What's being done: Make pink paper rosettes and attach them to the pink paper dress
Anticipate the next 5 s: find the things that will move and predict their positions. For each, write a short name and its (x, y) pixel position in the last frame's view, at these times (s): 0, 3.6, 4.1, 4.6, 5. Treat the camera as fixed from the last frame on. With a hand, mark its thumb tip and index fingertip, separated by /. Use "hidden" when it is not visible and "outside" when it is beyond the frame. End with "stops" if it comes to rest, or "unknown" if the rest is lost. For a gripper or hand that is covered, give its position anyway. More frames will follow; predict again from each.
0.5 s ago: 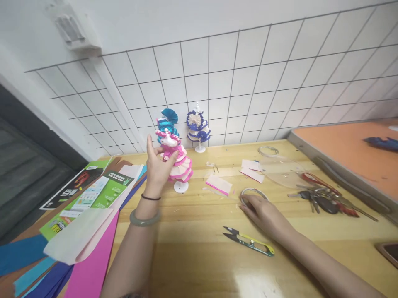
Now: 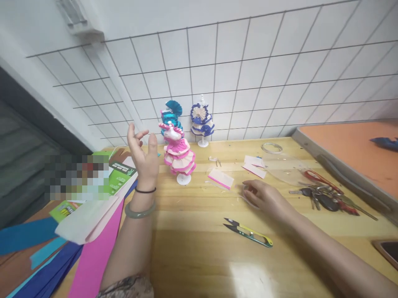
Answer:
large pale pink crepe paper sheet: (96, 211) outside (123, 233) (164, 230) (188, 230)
right hand: (247, 190)/(242, 186) outside (204, 244)/(202, 236) (230, 227)/(234, 229) (234, 222)/(236, 226)

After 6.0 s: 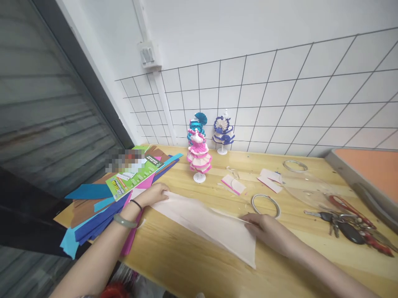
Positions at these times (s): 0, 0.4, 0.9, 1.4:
left hand: (168, 196)/(170, 195) (167, 196)/(171, 192) (203, 175)/(197, 176) (198, 168)/(195, 169)
right hand: (248, 225)/(241, 227) (247, 231)/(242, 229) (247, 228)/(242, 229) (248, 227)/(252, 236)

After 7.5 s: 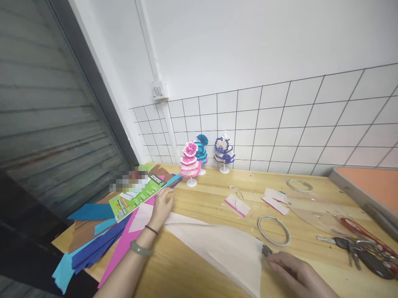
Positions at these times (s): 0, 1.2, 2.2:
large pale pink crepe paper sheet: (208, 244) (200, 239) (199, 231)
left hand: (172, 195)/(175, 192) (216, 223)/(220, 221) (207, 216)/(211, 215)
right hand: (269, 265)/(266, 277) (269, 255)/(292, 283) (245, 225)/(245, 230)

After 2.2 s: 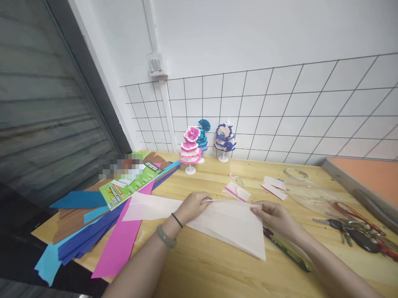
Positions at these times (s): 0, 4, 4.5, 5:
large pale pink crepe paper sheet: (202, 217) (207, 209) (218, 212) (222, 229)
left hand: (210, 202)/(214, 201) (206, 202)/(204, 198) (207, 199)/(205, 199) (206, 208)/(207, 198)
right hand: (252, 209)/(249, 215) (288, 249)/(275, 242) unknown

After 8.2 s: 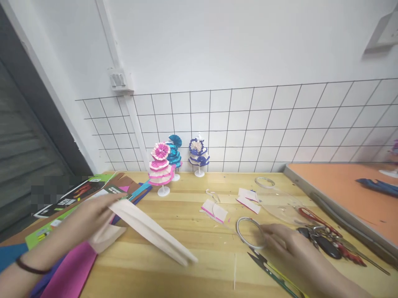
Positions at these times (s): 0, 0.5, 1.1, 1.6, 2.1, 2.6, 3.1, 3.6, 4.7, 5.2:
large pale pink crepe paper sheet: (140, 222) (120, 209) (103, 199) (117, 194) stops
small pale paper piece with pink edge: (249, 204) (245, 202) (244, 204) (249, 219) (249, 236) (250, 234) (251, 231) (248, 235) (246, 267) (246, 267)
small pale paper piece with pink edge: (214, 211) (214, 211) (214, 211) (214, 211) (214, 211) (214, 211) (215, 211) (208, 202) (182, 234) (183, 234)
right hand: (264, 235)/(260, 237) (257, 211)/(256, 216) (255, 208)/(254, 214) (263, 224)/(259, 229) (261, 245)/(269, 255) (263, 243)/(262, 251) (269, 242)/(266, 248) (268, 247)/(265, 253) (292, 205)/(282, 202) (294, 207)/(296, 216)

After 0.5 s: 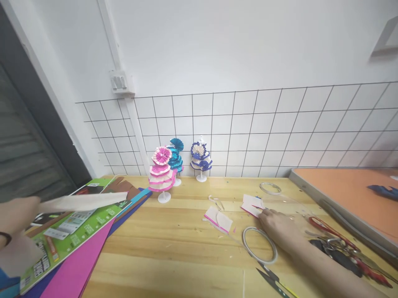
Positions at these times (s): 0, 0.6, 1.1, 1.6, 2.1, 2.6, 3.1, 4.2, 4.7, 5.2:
large pale pink crepe paper sheet: (118, 220) (100, 207) (115, 203) stops
small pale paper piece with pink edge: (251, 209) (252, 213) (257, 230) (258, 248) (258, 246) (259, 243) (256, 246) (254, 283) stops
small pale paper piece with pink edge: (218, 220) (218, 220) (218, 220) (218, 220) (218, 220) (218, 219) (211, 209) (184, 246) stops
right hand: (265, 221)/(264, 226) (264, 219)/(263, 225) (274, 236)/(270, 242) (273, 261)/(283, 274) (276, 259)/(275, 268) (283, 259)/(278, 264) (282, 265)/(278, 270) (303, 214)/(292, 210) (306, 217)/(308, 227) (301, 215)/(300, 222)

